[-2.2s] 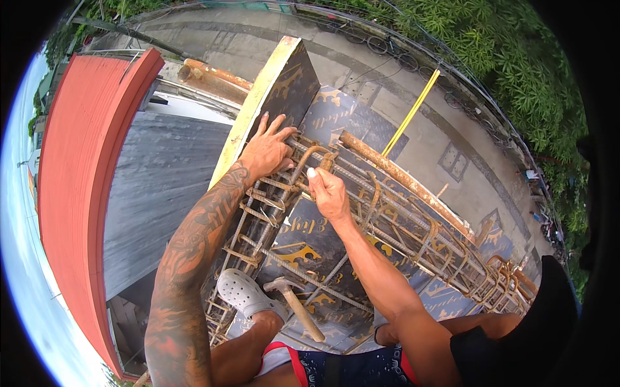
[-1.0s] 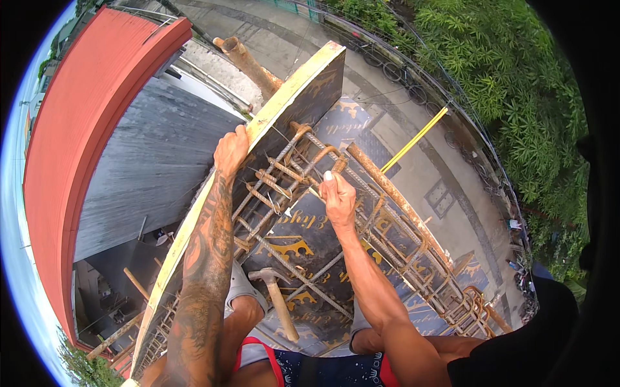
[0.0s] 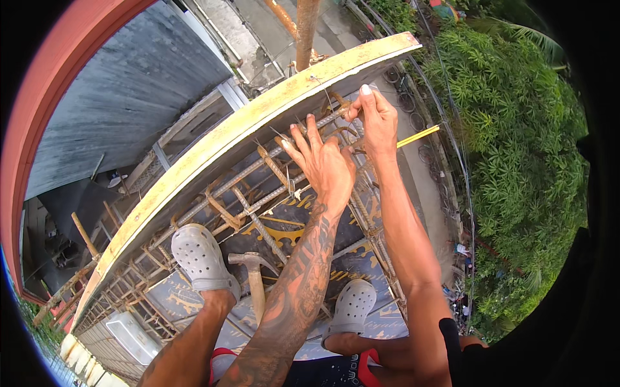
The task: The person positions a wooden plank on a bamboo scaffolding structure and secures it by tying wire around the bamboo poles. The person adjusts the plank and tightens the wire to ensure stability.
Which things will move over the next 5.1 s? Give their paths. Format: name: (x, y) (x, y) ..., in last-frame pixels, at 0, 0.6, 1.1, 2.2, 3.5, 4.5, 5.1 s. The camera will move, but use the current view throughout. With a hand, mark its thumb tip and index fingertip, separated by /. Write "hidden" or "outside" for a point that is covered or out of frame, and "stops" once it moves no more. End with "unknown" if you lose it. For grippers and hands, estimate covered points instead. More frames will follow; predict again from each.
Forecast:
left hand: (347, 151)/(337, 147) (340, 147)/(333, 146) (343, 148)/(337, 145) (347, 155)/(344, 146) (330, 148)/(324, 135) (330, 152)/(321, 154) (344, 146)/(335, 139)
right hand: (359, 88)/(354, 104) (343, 119)/(347, 118) (358, 134)/(353, 122) (342, 129)/(350, 128) (357, 169)/(351, 163) (350, 173)/(345, 172) (355, 171)/(350, 170)

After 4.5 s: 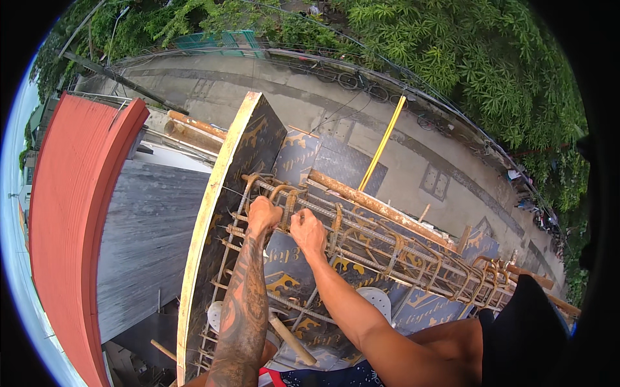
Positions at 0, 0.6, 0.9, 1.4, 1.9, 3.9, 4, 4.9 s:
left hand: (275, 210)/(273, 215) (277, 201)/(275, 198) (277, 201)/(279, 204) (278, 207)/(277, 208) (281, 213)/(277, 207) (288, 199)/(280, 210) (285, 200)/(275, 209) (262, 193)/(259, 192)

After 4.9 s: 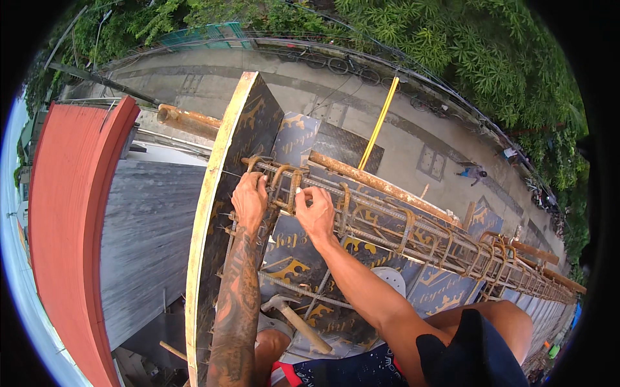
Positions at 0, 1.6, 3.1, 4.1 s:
left hand: (264, 176)/(261, 175) (255, 186)/(258, 176) (260, 194)/(257, 194) (261, 194)/(251, 196)
right hand: (296, 190)/(303, 191) (268, 184)/(272, 185) (270, 186)/(280, 188) (266, 188)/(276, 186)

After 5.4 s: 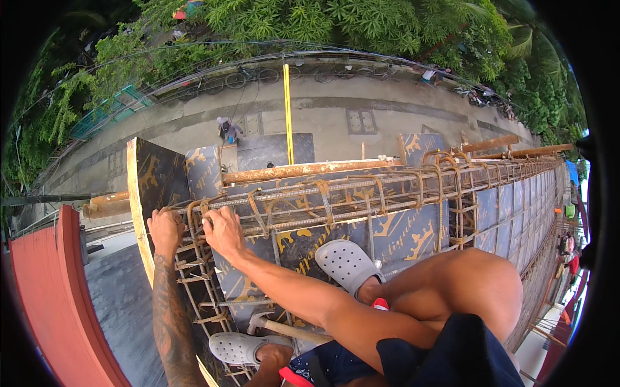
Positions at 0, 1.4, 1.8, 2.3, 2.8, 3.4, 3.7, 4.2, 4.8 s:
left hand: (181, 228)/(178, 222) (191, 240)/(190, 235) (197, 243)/(189, 236) (189, 245)/(184, 243) (188, 229)/(180, 221) (187, 233)/(183, 227) (188, 232)/(184, 233) (188, 237)/(185, 236) (189, 248)/(181, 229)
right hand: (206, 223)/(208, 216) (220, 218)/(233, 221) (220, 218)/(234, 222) (220, 219)/(233, 224) stops

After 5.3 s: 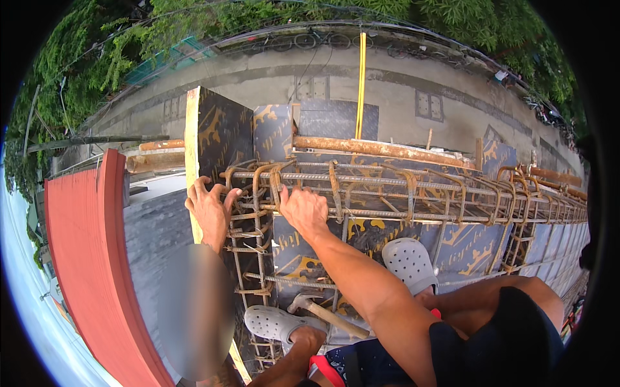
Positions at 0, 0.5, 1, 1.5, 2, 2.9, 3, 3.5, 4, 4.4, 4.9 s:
claw hammer with wooden handle: (326, 315) (326, 315) (326, 315) (326, 315) (326, 315) (326, 315) (326, 315) hidden hidden hidden (330, 284)
left hand: (237, 192)/(225, 190) (228, 189)/(223, 186) (244, 200)/(239, 191) (243, 199)/(242, 199) (242, 199)/(241, 196) (244, 192)/(236, 193) (209, 211)/(201, 213) (218, 237)/(211, 252) (217, 240)/(205, 251) (210, 242)/(202, 253) (224, 236)/(213, 246)
right hand: (285, 188)/(298, 198) (284, 188)/(297, 198) (285, 188)/(297, 198) (284, 188)/(296, 198) (285, 189)/(297, 198) (290, 183)/(304, 194) (289, 183)/(304, 191) (291, 167)/(309, 167) (241, 206)/(210, 215) (248, 199)/(215, 204) (317, 293)/(313, 274)

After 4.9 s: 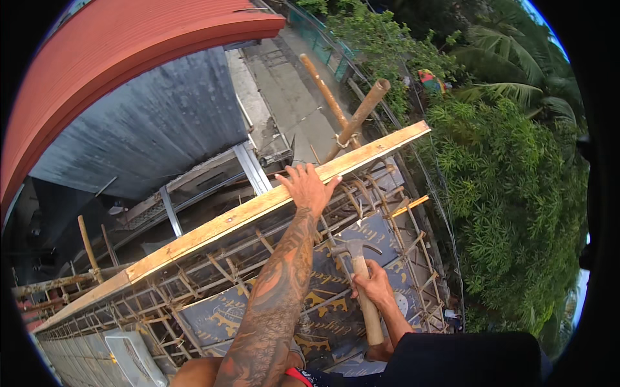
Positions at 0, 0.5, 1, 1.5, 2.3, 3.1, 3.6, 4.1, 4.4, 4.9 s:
claw hammer with wooden handle: (363, 281) (395, 163) (372, 180) (401, 171) (447, 146) (403, 160) (337, 225) (268, 284) (259, 311) (137, 352)
left hand: (340, 178)/(309, 169) (330, 183)/(305, 171) (329, 183)/(306, 172) (327, 183)/(305, 173) (326, 183)/(303, 172) (330, 183)/(307, 173) (343, 163)/(321, 156) (270, 191)/(264, 171) (262, 319)/(242, 295) (146, 368)/(137, 368)
right hand: (355, 277)/(358, 265) (387, 172)/(397, 163) (377, 187)/(386, 175) (391, 166)/(394, 168) (416, 151)/(415, 158) (385, 169)/(385, 175) (396, 200)/(398, 199) (291, 289)/(284, 276) (273, 316)/(262, 303) (307, 253)/(295, 233)

